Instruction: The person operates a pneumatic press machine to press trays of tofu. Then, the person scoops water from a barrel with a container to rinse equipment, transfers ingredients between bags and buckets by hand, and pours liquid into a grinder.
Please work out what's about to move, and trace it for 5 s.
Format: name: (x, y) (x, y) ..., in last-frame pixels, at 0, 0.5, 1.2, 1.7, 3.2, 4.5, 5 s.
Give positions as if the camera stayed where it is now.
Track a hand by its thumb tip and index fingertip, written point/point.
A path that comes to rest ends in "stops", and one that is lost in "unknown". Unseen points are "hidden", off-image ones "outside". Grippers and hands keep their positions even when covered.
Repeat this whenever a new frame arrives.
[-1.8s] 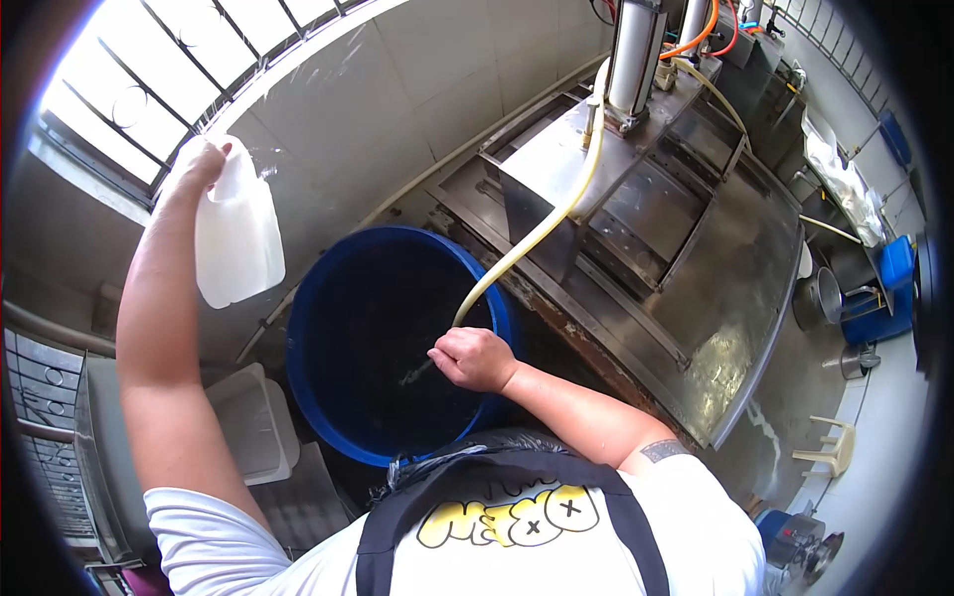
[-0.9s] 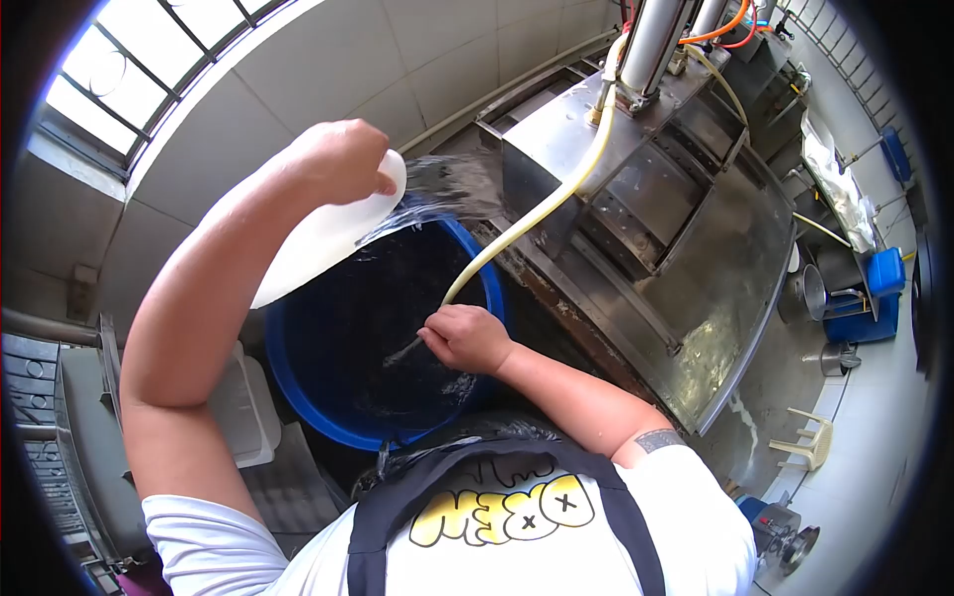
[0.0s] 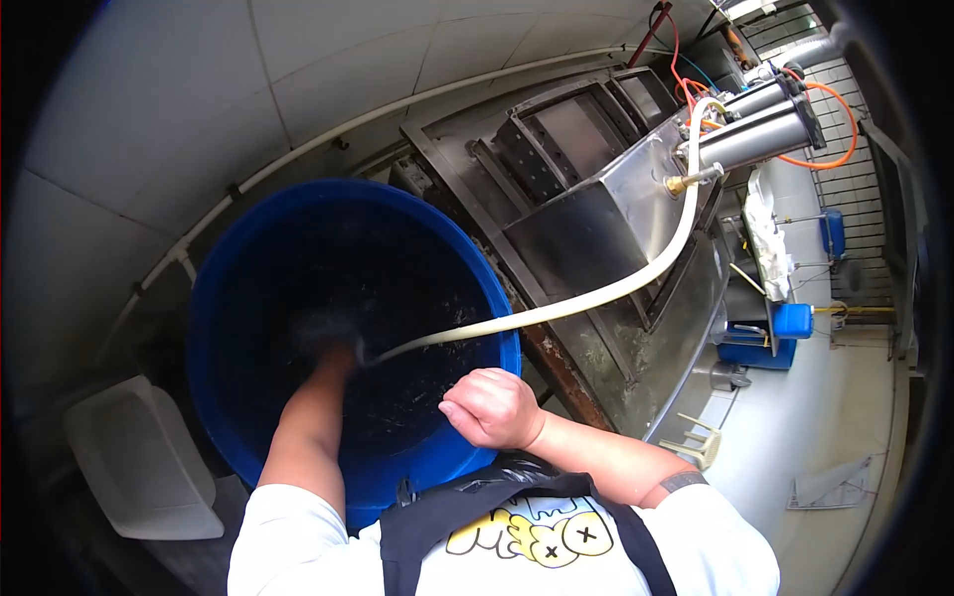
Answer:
white plastic jug scoop: (331, 335) (355, 308) (660, 494) (683, 416) hidden (669, 541) (690, 522)
left hand: (352, 350)/(347, 334) (354, 330)/(346, 313) (687, 469)/(692, 444) (715, 383)/(726, 358) (405, 388)/(403, 382) (684, 539)/(678, 528) (700, 529)/(689, 526)
right hand: (447, 401)/(458, 401) (456, 405)/(468, 405) (637, 377)/(622, 378) (672, 389)/(658, 370) unknown

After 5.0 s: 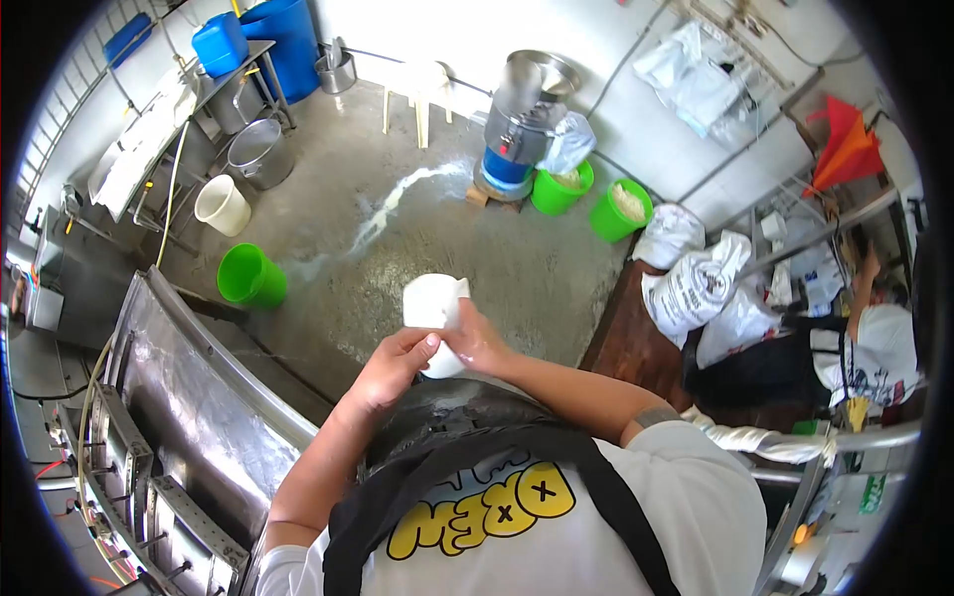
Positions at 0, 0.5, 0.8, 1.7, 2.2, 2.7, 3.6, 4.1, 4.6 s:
white plastic jug scoop: (435, 316) (488, 230) (500, 167) (397, 121) (259, 45) (351, 56) (300, 16) (274, 9) (296, 50)
blue jerrycan with white cap: (219, 45) (219, 45) (219, 45) (219, 45) (219, 45) (219, 45) (211, 45) (199, 56) (199, 56)
left hand: (431, 333)/(438, 334) (313, 325)/(310, 330) (298, 268)/(291, 275) (294, 122)/(291, 130) (217, 82)/(216, 86) (247, 111)/(250, 114) (246, 34)/(242, 38) (254, 40)/(238, 50) (263, 38)/(240, 54)
right hand: (442, 330)/(454, 312) (488, 166)/(494, 181) (504, 110)/(507, 125) (365, 98)/(370, 95) (234, 32)/(237, 30) (345, 37)/(350, 39) outside (277, 3)/(276, 1) (282, 49)/(283, 50)

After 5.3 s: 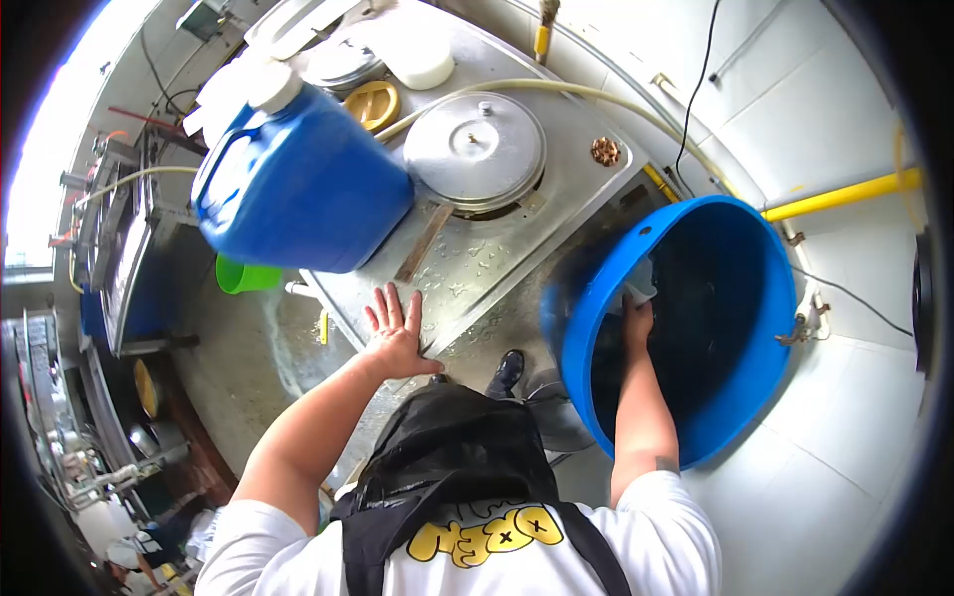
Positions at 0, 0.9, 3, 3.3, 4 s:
white plastic jug scoop: (634, 283) (373, 459) (354, 327) stops
left hand: (439, 366)/(412, 289) (339, 350)/(341, 346) (319, 346)/(304, 330) unknown
right hand: (624, 291)/(635, 291) (290, 459)/(295, 429) (787, 307)/(790, 308) unknown

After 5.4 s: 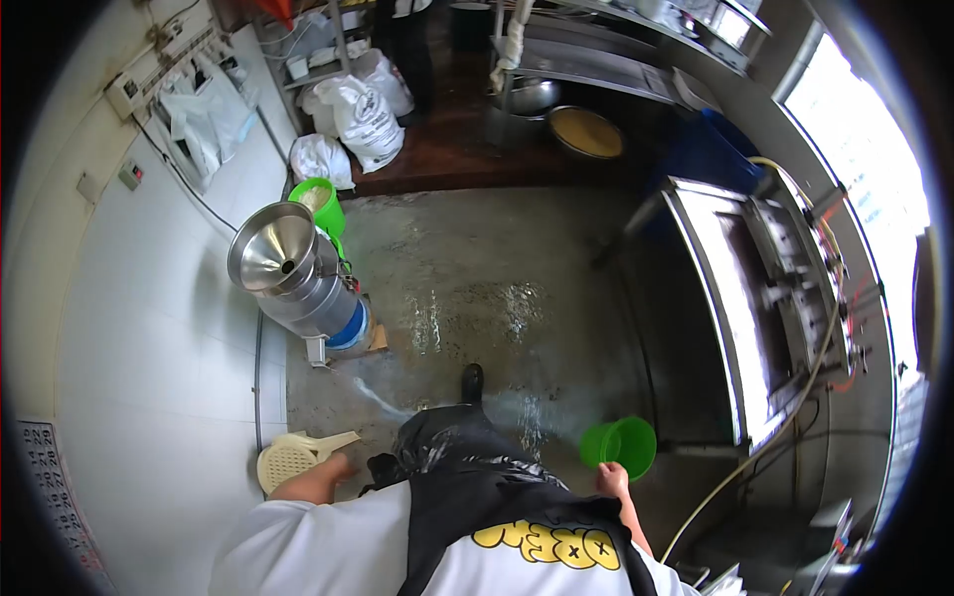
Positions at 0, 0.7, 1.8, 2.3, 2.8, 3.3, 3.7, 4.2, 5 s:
white sack with red print: (319, 161) (319, 161) (319, 161) (319, 161) (319, 161) (319, 161) (319, 161) (317, 163) (322, 135)
left hand: (360, 464)/(349, 468) (417, 244)/(408, 254) (353, 228)/(359, 239) (360, 221)/(371, 229) (358, 160)/(366, 167) (349, 149)/(352, 158) (385, 176)/(393, 181) (413, 190)/(421, 194) (323, 146)/(326, 157)
right hand: (599, 463)/(598, 467) (597, 305)/(596, 308) (435, 122)/(440, 123) (343, 92)/(338, 89) (349, 97)/(347, 102) (337, 73)/(338, 72) (314, 129)/(317, 132) (323, 151)/(321, 148) (336, 112)/(337, 115)

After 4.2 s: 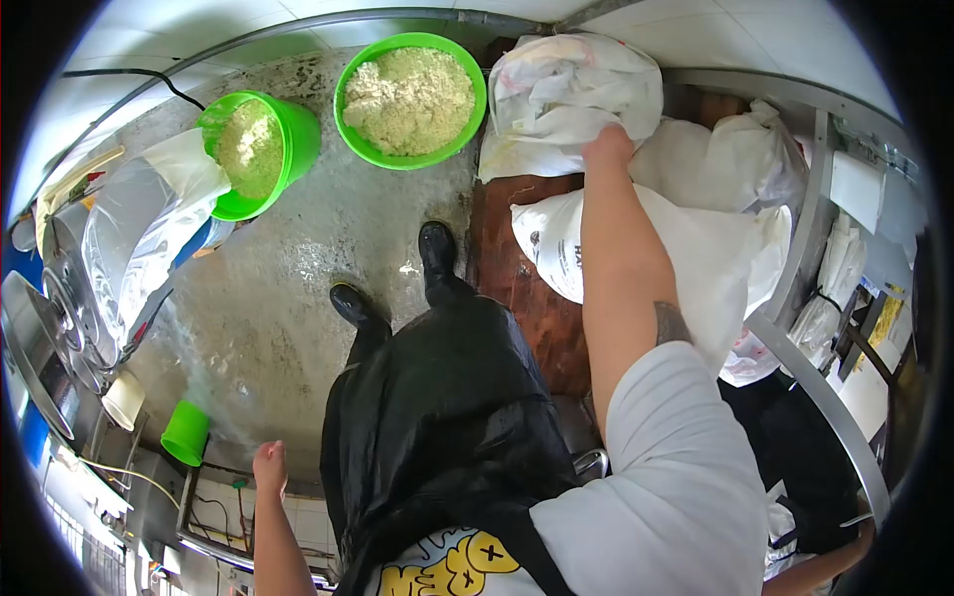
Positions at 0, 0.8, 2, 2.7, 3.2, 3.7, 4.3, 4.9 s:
white sack with red print: (569, 104) (588, 175) (294, 397) (293, 351) (290, 331) (253, 343) (257, 347) (249, 350)
green plastic bucket: (410, 101) (410, 101) (410, 101) (410, 101) (401, 119) (307, 325) (297, 322) (301, 336)
left hand: (278, 438)/(278, 442) (484, 209)/(455, 200) (237, 393)/(235, 381) (267, 396)/(273, 389) (248, 355)/(254, 347) (256, 344)/(270, 332) (299, 382)/(292, 373) (258, 385)/(252, 380)
right hand: (586, 132)/(605, 126) (634, 276)/(634, 260) (339, 473)/(357, 471) (337, 267)/(356, 260) (422, 163)/(434, 150) (335, 322)/(339, 298) (261, 323)/(253, 294) (308, 307)/(291, 281)

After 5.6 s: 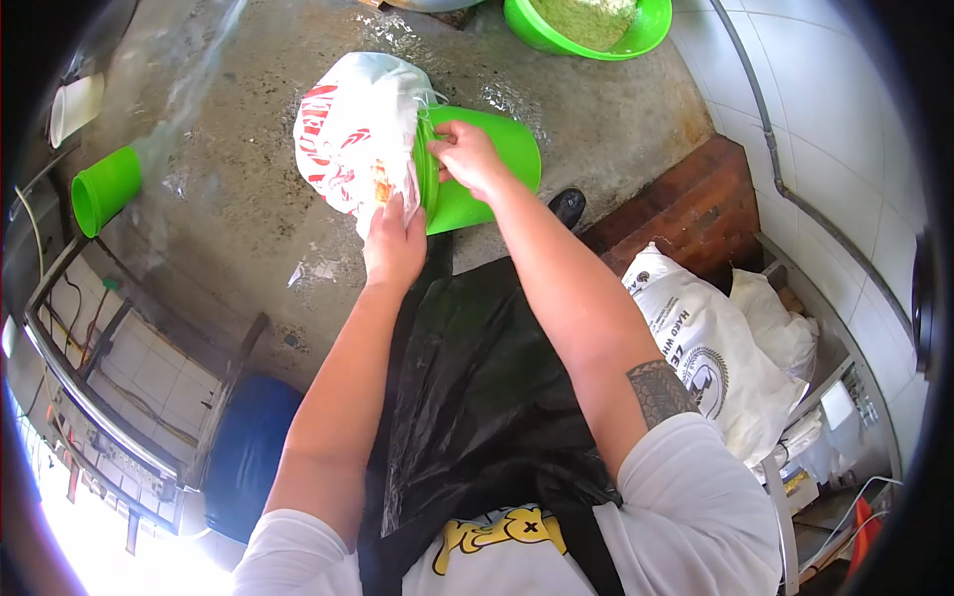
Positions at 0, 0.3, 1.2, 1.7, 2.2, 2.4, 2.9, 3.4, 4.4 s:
white sack with red print: (361, 137) (374, 133) (337, 103) (280, 109) (281, 98) (289, 98) (327, 143) (318, 168) (354, 180)
green plastic bucket: (477, 167) (486, 167) (366, 216) (341, 253) (348, 222) (365, 218) (499, 159) (474, 160) (596, 168)
left hand: (418, 210)/(395, 185) (450, 200)/(423, 170) (260, 229)/(257, 219) (238, 238)/(255, 224) (244, 225)/(250, 215) (259, 226)/(257, 215) (350, 176)/(347, 166) (304, 235)/(313, 220) (274, 253)/(305, 253)
right hand: (431, 140)/(437, 127) (526, 150)/(541, 161) (487, 131)/(466, 148) (382, 115)/(359, 133) (391, 104)/(373, 133) (407, 99)/(397, 125) (366, 124)/(431, 60) (425, 145)/(427, 80) (657, 201)/(659, 175)

